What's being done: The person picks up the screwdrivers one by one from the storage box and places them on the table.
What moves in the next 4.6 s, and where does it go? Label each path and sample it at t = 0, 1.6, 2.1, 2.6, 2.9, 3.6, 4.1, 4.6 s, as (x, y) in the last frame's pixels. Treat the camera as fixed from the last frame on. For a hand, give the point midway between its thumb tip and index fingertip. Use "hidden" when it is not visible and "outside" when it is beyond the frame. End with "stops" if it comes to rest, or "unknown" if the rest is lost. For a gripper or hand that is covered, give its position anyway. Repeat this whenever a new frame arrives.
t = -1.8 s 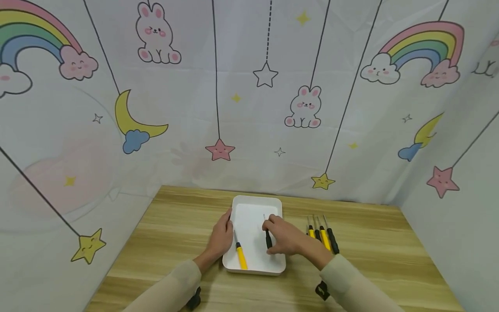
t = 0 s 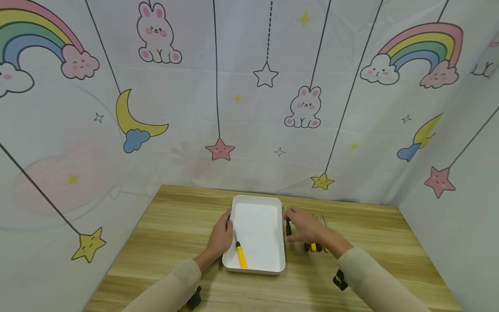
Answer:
small black screwdriver: (288, 228) (298, 235) stops
right hand: (280, 229) (292, 236) (293, 239) (293, 240) (293, 241) (292, 234) (285, 229) (278, 227)

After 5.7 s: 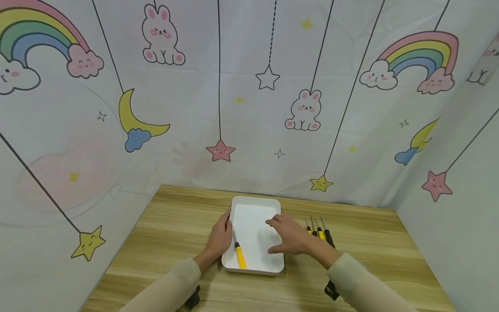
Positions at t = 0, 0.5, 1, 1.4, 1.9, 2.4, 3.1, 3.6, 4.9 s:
right hand: (262, 235) (255, 238) (248, 239) (245, 240) (240, 242) (236, 248) (234, 251) stops

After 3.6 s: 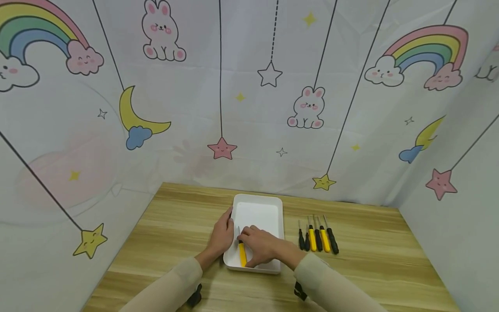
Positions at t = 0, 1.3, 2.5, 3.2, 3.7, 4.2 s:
yellow-handled screwdriver: (242, 250) (243, 249) (248, 245) (254, 241) (256, 238) (261, 236)
right hand: (237, 251) (237, 250) (242, 246) (247, 242) (250, 238) (254, 236)

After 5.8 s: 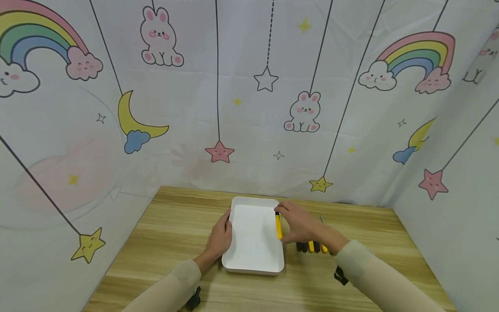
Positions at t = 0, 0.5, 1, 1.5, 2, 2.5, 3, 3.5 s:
yellow-handled screwdriver: (278, 223) (284, 222) (289, 223) (291, 225) (293, 228) (293, 231) (293, 235) (293, 236)
right hand: (272, 223) (278, 223) (283, 223) (285, 224) (286, 227) (287, 231) (286, 234) (286, 235)

